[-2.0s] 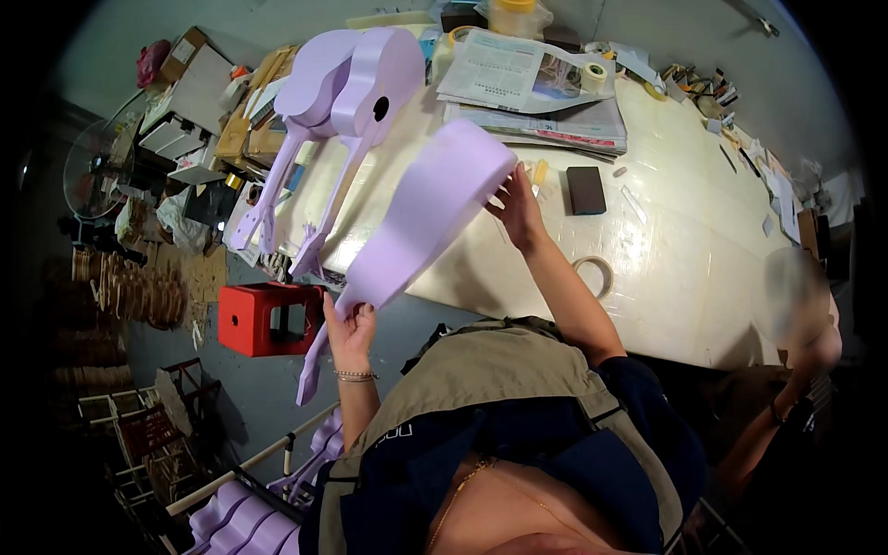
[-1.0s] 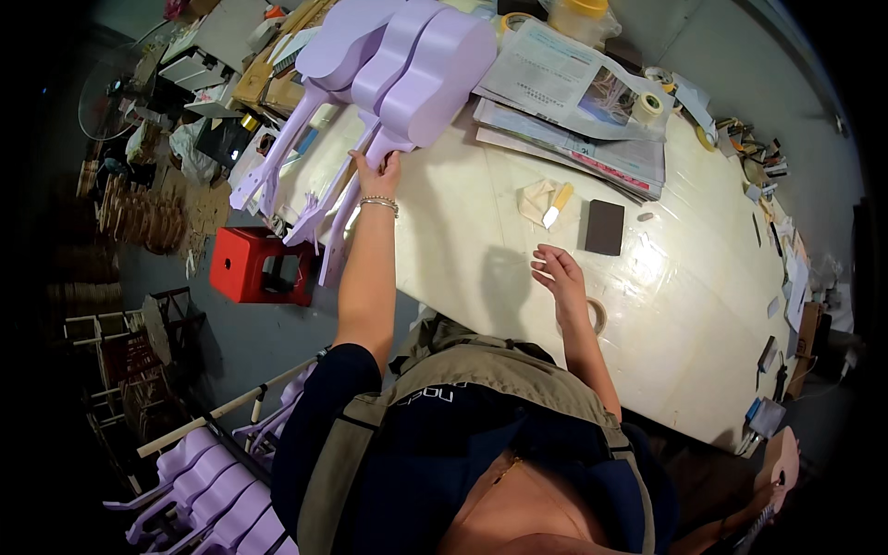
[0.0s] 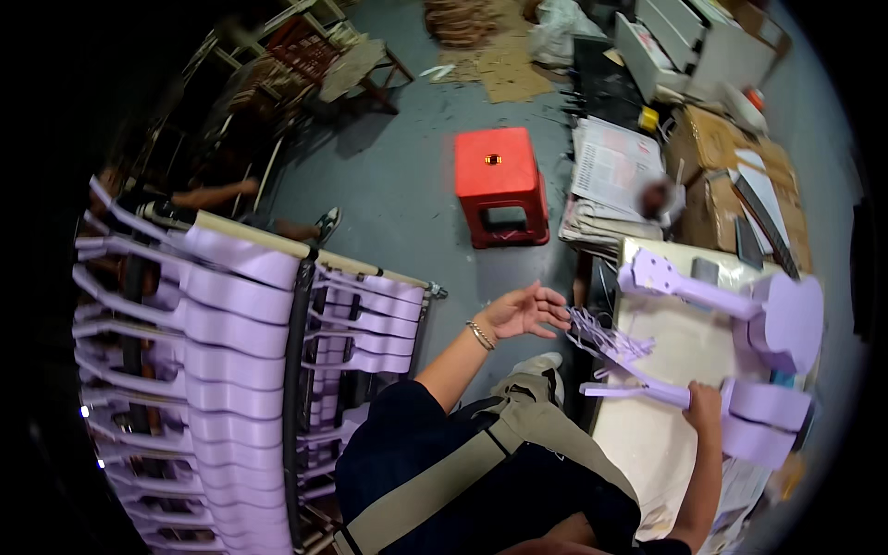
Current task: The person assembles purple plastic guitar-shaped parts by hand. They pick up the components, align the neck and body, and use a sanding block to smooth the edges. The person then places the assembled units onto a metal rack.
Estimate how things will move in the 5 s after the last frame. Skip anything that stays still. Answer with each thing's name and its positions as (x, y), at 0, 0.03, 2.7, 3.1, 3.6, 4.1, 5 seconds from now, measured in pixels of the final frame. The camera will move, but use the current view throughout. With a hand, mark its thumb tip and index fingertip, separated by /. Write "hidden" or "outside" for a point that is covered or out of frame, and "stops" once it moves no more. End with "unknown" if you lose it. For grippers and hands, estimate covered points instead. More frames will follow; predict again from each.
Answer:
purple ukulele body with neck: (742, 434) (746, 436) outside outside outside outside outside
purple ukulele body with neck: (749, 402) (752, 403) outside outside outside outside outside
pair of purple ukulele bodies: (766, 316) (766, 316) outside outside outside outside outside
left hand: (532, 276)/(561, 299) (532, 278)/(560, 301) outside outside outside outside outside
right hand: (691, 406)/(694, 395) (692, 406)/(696, 395) outside outside outside outside outside

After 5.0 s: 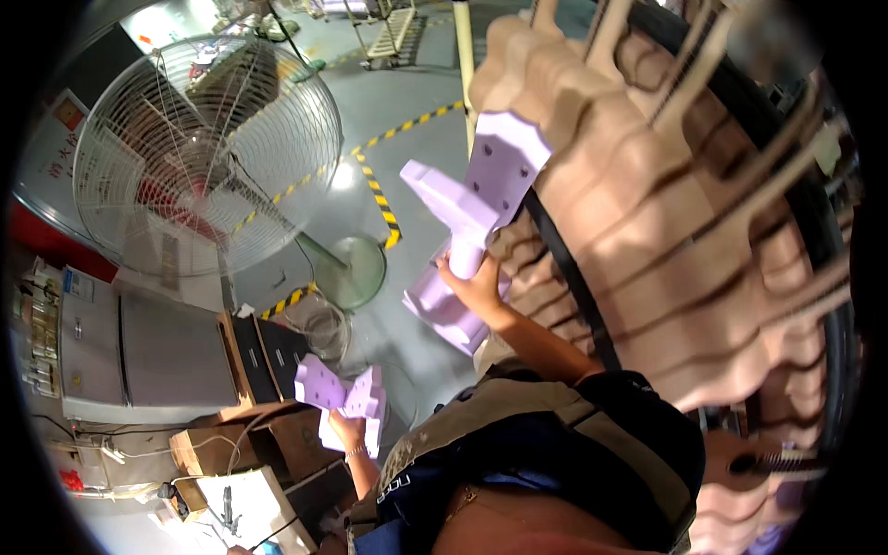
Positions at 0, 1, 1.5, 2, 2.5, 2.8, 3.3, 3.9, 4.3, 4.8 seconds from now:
purple ukulele body with neck: (451, 289) (411, 102) (423, 87) (457, 86) (486, 73) (494, 72) (481, 67) (411, 48) (354, 27) (328, 21)
purple ukulele body with neck: (479, 277) (430, 108) (443, 93) (475, 95) (501, 78) (506, 77) (491, 69) (417, 41) (359, 21) (334, 16)
pair of purple ukulele bodies: (347, 419) (362, 335) (372, 316) (384, 290) (396, 224) (395, 209) (367, 160) (344, 116) (318, 107) (295, 82)
left hand: (360, 403)/(346, 400) (379, 323)/(358, 323) (393, 306)/(377, 305) (412, 278)/(395, 272) (414, 220)/(404, 212) (411, 200)/(397, 198) (382, 151)/(373, 152) (357, 109)/(348, 112) (328, 100)/(322, 104) (302, 80)/(295, 80)
right hand: (440, 263)/(452, 243) (412, 53)/(425, 49) (432, 41)/(444, 39) (469, 38)/(479, 37) (499, 37)/(509, 40) (505, 45)/(514, 47) (487, 53)/(492, 51) (409, 43)/(414, 42) (354, 26)/(357, 24) (331, 19)/(332, 17)

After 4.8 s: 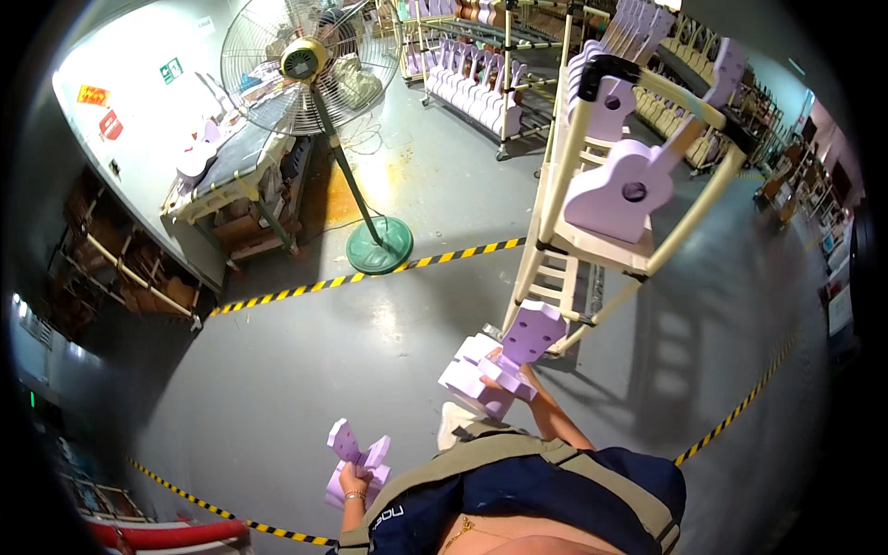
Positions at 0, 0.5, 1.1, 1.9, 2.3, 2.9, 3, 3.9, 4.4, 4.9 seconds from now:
purple ukulele body with neck: (475, 380) (452, 216) (492, 116) (476, 32) (470, 11) (470, 8) (471, 7) (467, 10) (464, 7) hidden
purple ukulele body with neck: (494, 358) (471, 204) (507, 113) (481, 36) (478, 11) (475, 10) (476, 10) (472, 14) (469, 8) hidden
pair of purple ukulele bodies: (357, 476) (348, 325) (416, 179) (427, 72) (432, 24) (453, 6) (458, 7) (463, 16) (457, 2) hidden
left hand: (373, 471)/(356, 471) (364, 322)/(353, 312) (425, 179)/(420, 175) (425, 70)/(422, 68) (423, 16)/(420, 15) outside outside (479, 1)/outside (453, 7)/(461, 8) (477, 47)/(486, 47)
right hand: (484, 374)/(489, 363) (464, 230)/(470, 222) (506, 128)/(512, 122) (479, 29)/(482, 29) outside outside outside outside (467, 36)/(470, 37) (445, 143)/(439, 152)

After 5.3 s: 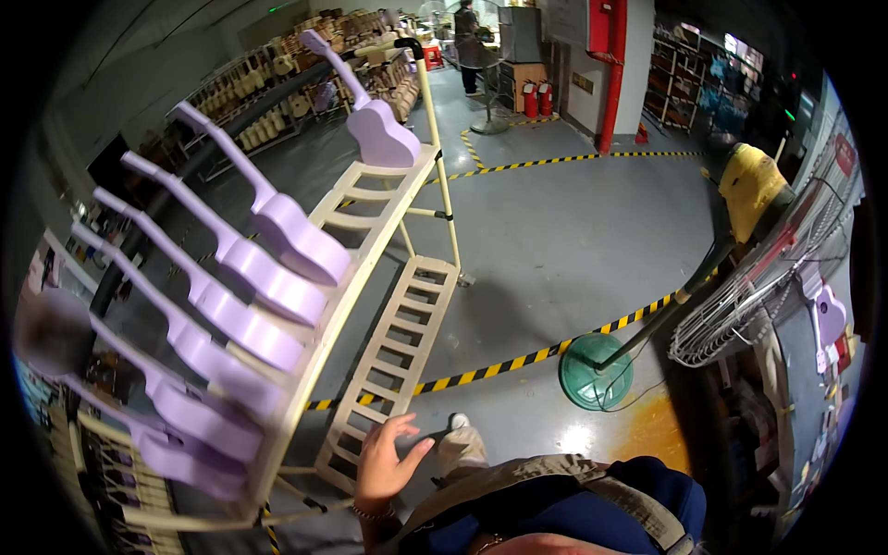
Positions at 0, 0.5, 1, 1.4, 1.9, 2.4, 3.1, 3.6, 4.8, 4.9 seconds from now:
left hand: (428, 441)/(410, 415) (512, 261)/(508, 250) (535, 173)/(527, 176) (526, 133)/(519, 134) (502, 129)/(496, 133) (476, 123)/(478, 128) (442, 121)/(440, 124) (419, 107)/(418, 109) (408, 86)/(406, 88) (408, 86)/(406, 87)
right hand: (544, 436)/(551, 440) (574, 375)/(575, 385) (586, 279)/(585, 285) (588, 238)/(588, 243) (574, 193)/(575, 196) (522, 127)/(523, 131) (489, 122)/(491, 124) (453, 101)/(454, 104) stops

